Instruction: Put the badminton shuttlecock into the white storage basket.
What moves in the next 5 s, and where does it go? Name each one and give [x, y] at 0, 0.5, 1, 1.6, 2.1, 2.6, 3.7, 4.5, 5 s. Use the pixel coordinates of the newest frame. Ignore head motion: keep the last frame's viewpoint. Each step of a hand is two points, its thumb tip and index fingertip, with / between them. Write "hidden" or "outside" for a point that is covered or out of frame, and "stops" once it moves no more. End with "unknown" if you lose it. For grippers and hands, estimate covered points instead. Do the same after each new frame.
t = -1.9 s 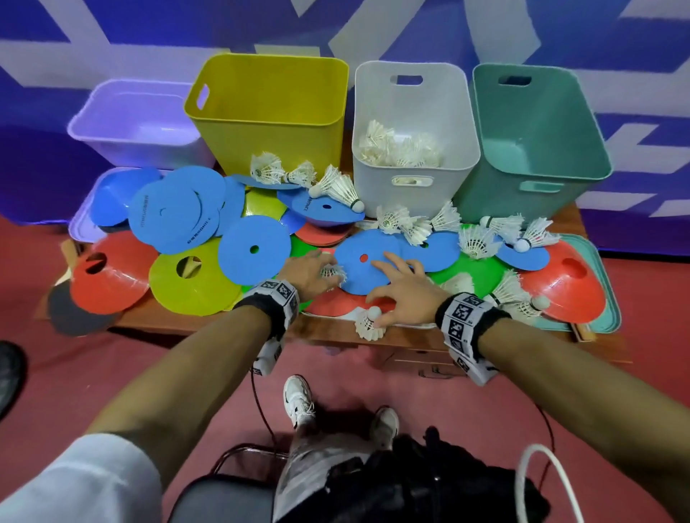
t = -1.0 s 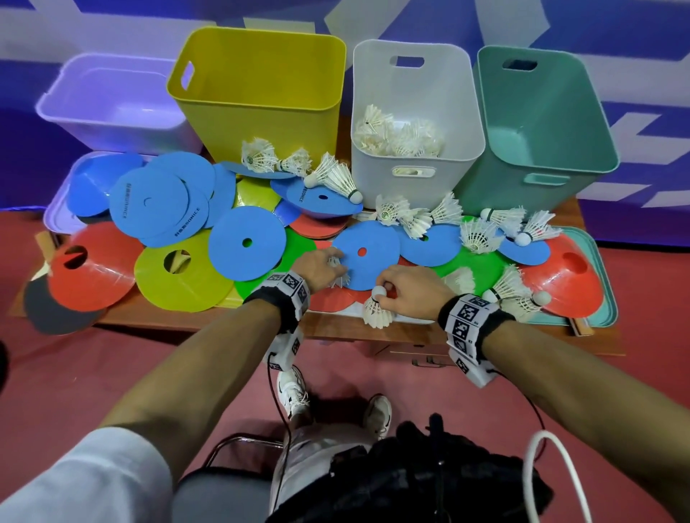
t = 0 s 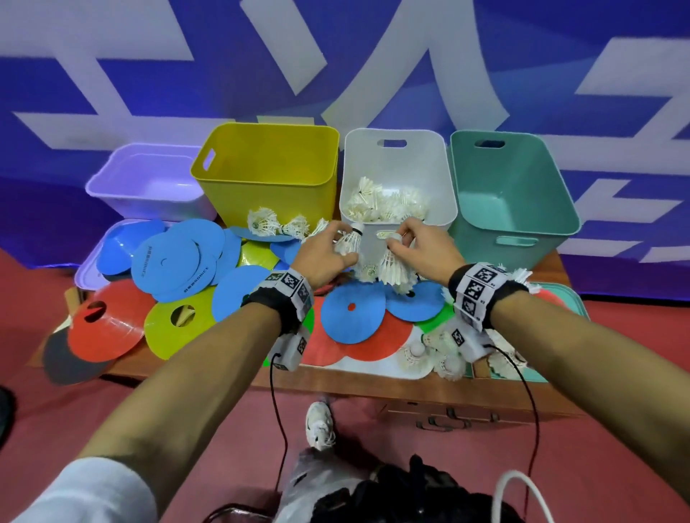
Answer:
white feather shuttlecock: [349, 240] [383, 192] hidden hidden hidden hidden hidden hidden hidden
white feather shuttlecock: [394, 264] [401, 204] hidden hidden hidden hidden hidden hidden hidden
white feather shuttlecock: [450, 366] [450, 366] [450, 366] [450, 366] [450, 366] [445, 365] [457, 373] [468, 382] [474, 377]
white feather shuttlecock: [440, 339] [440, 339] [440, 339] [440, 339] [440, 339] [440, 339] [440, 339] [446, 353] [448, 354]
left hand: [356, 256]/[351, 232] [383, 201]/[387, 175] [393, 217]/[398, 196] [424, 312]/[425, 285] [419, 356]/[435, 355] [412, 350]/[417, 335] [425, 355]/[430, 342] [431, 357]/[430, 343] [432, 357]/[431, 345]
right hand: [388, 240]/[399, 237] [413, 200]/[424, 177] [419, 226]/[428, 199] [459, 314]/[463, 274] [447, 375]/[450, 328] [451, 361]/[454, 347] [466, 370]/[465, 354] [475, 376]/[479, 368] [479, 370]/[484, 362]

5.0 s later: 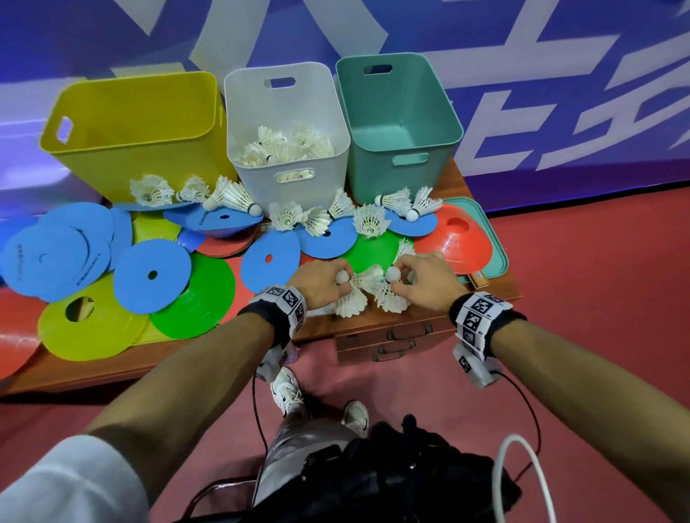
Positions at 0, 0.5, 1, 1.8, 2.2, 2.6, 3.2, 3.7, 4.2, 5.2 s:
white feather shuttlecock: [348, 295] [306, 208] [263, 123] hidden hidden hidden hidden hidden hidden hidden
white feather shuttlecock: [391, 292] [341, 199] [293, 112] hidden hidden hidden hidden hidden hidden hidden
white feather shuttlecock: [422, 274] [422, 274] [422, 274] [422, 274] [422, 274] [422, 274] [429, 269] [434, 267] [441, 260] [427, 228]
white feather shuttlecock: [371, 221] [371, 221] [371, 221] [371, 221] [371, 221] [371, 221] [382, 222] [375, 218] [368, 220] [361, 211]
left hand: [350, 283]/[349, 273] [304, 193]/[294, 186] [252, 124]/[242, 110] [338, 193]/[341, 172] [377, 246]/[377, 211] [381, 242]/[385, 204] [383, 229]/[389, 200] [379, 226]/[381, 197] [372, 228]/[373, 194] [363, 213]/[371, 185]
right hand: [391, 283]/[396, 276] [340, 188]/[343, 178] [293, 110]/[300, 95] [380, 188]/[387, 159] [418, 242]/[425, 210] [418, 268]/[424, 235] [437, 266]/[436, 256] [441, 263]/[445, 255] [444, 249]/[450, 243] [431, 218]/[437, 209]

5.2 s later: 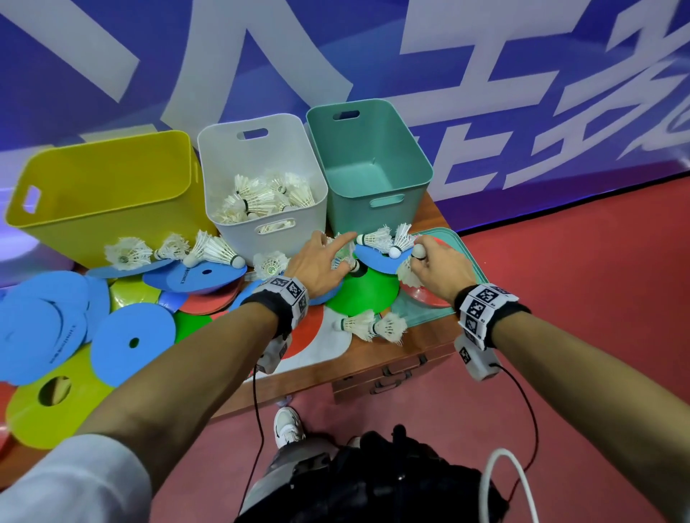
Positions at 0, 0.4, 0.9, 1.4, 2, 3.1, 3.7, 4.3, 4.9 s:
white feather shuttlecock: [411, 267] [351, 221] hidden hidden hidden hidden hidden hidden hidden
white feather shuttlecock: [345, 257] [312, 236] hidden hidden hidden hidden hidden hidden hidden
white feather shuttlecock: [323, 247] [323, 247] [323, 247] [323, 247] [323, 247] [333, 250] [348, 240] [341, 243] [296, 211]
white feather shuttlecock: [402, 240] hidden hidden hidden hidden [397, 240] [399, 241] [398, 243] [342, 205]
left hand: [347, 259]/[352, 231] [304, 225]/[304, 201] [254, 205]/[243, 171] [254, 212]/[249, 185] [329, 250]/[330, 229] [332, 262]/[332, 260] [350, 252]/[348, 228] [344, 253]/[342, 220] [300, 227]/[294, 187]
right hand: [414, 258]/[418, 248] [354, 213]/[363, 203] [285, 192]/[292, 160] [289, 202]/[290, 170] [373, 230]/[374, 206] [397, 247]/[409, 218] [397, 243]/[403, 240] [393, 243]/[394, 220] [335, 202]/[340, 187]

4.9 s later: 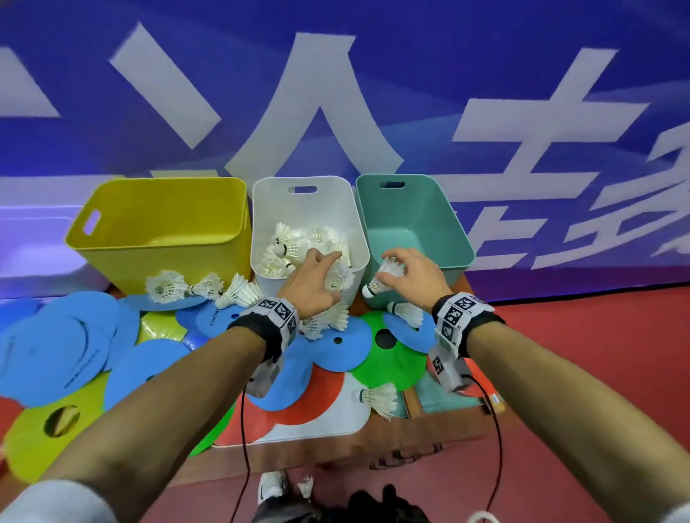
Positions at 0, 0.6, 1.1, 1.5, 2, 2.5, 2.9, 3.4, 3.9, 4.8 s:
white feather shuttlecock: [337, 276] [280, 227] hidden hidden hidden hidden hidden hidden hidden hidden
white feather shuttlecock: [384, 277] [323, 229] hidden hidden hidden hidden hidden hidden hidden hidden
white feather shuttlecock: [166, 287] [166, 287] [166, 287] [166, 287] [166, 287] [166, 286] [170, 288] [169, 289] [157, 298] [149, 277]
left hand: [339, 292]/[339, 252] [285, 235]/[270, 200] [286, 259]/[281, 230] [255, 313]/[244, 279] [175, 300]/[166, 271] [164, 297]/[164, 274] [164, 295]/[169, 275] [156, 292]/[168, 270] [141, 290]/[169, 274] [159, 283]/[163, 265]
right hand: [378, 274]/[383, 258] [316, 232]/[326, 201] [330, 256]/[336, 222] [299, 291]/[295, 255] [209, 297]/[199, 262] [193, 300]/[189, 275] [203, 295]/[199, 279] [206, 286]/[197, 275] [189, 295]/[208, 276] [199, 287]/[203, 267]

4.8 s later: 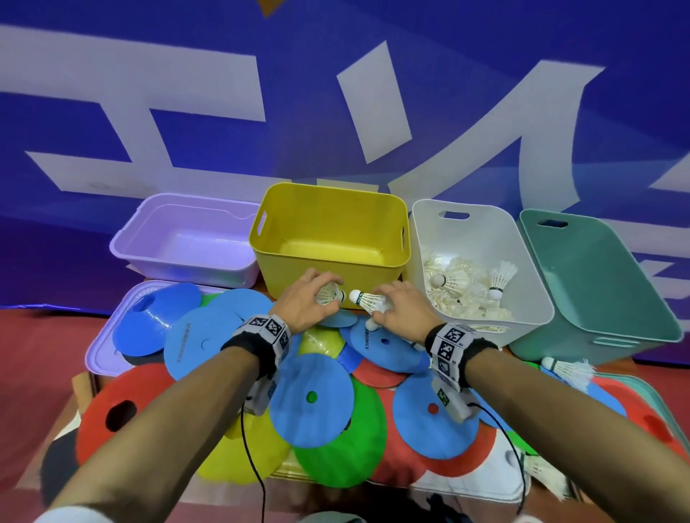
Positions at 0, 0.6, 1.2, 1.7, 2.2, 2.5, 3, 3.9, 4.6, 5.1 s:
white feather shuttlecock: [329, 293] [446, 275] hidden hidden hidden hidden hidden hidden hidden hidden
white feather shuttlecock: [370, 301] [475, 283] hidden hidden hidden hidden hidden hidden hidden hidden
white feather shuttlecock: [467, 365] [467, 365] [467, 365] [467, 365] [467, 365] [467, 365] [485, 363] [492, 364] [503, 361] [500, 319]
white feather shuttlecock: [569, 372] [569, 372] [569, 372] [569, 372] [569, 372] [565, 371] [559, 369] [551, 370] [551, 372] [534, 333]
left hand: [339, 302]/[341, 283] [457, 279]/[455, 265] [477, 323]/[468, 287] [461, 352]/[455, 315] [459, 379]/[460, 352] [483, 397]/[483, 358] [491, 384]/[481, 350] [484, 391]/[490, 347] [510, 383]/[506, 337] [520, 339]/[501, 290]
right hand: [374, 311]/[372, 289] [485, 292]/[484, 272] [520, 320]/[514, 288] [500, 335]/[501, 296] [506, 350]/[510, 310] [552, 391]/[557, 353] [568, 389]/[573, 357] [578, 388]/[568, 365] [568, 387]/[564, 368] [548, 346]/[545, 326]

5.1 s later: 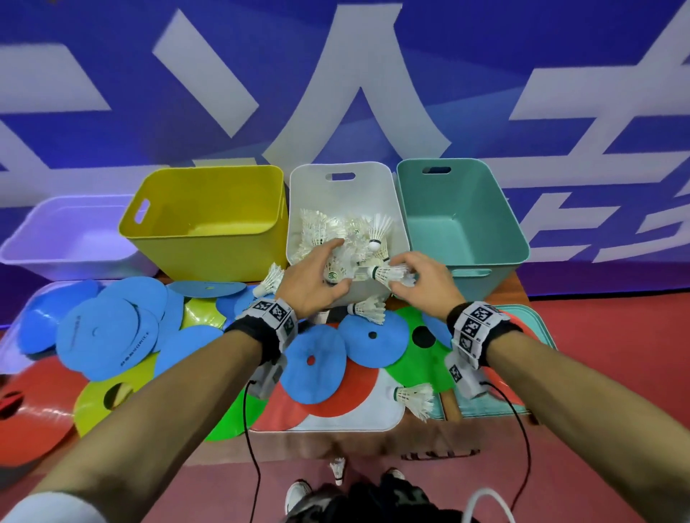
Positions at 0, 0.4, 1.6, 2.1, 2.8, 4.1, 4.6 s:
white feather shuttlecock: [341, 265] [316, 236] [339, 216] hidden hidden hidden hidden
white feather shuttlecock: [391, 275] [357, 246] [363, 224] hidden hidden hidden hidden
left hand: [349, 279]/[341, 239] [326, 248]/[314, 212] [344, 214]/[333, 183] [333, 236]/[331, 217] [336, 274]/[334, 248] [298, 301]/[290, 266] [284, 299]/[290, 273]
right hand: [390, 284]/[390, 266] [357, 256]/[356, 239] [358, 241]/[365, 217] [367, 263]/[373, 235] [368, 275]/[376, 246] [362, 323]/[361, 299] [365, 323]/[357, 304]

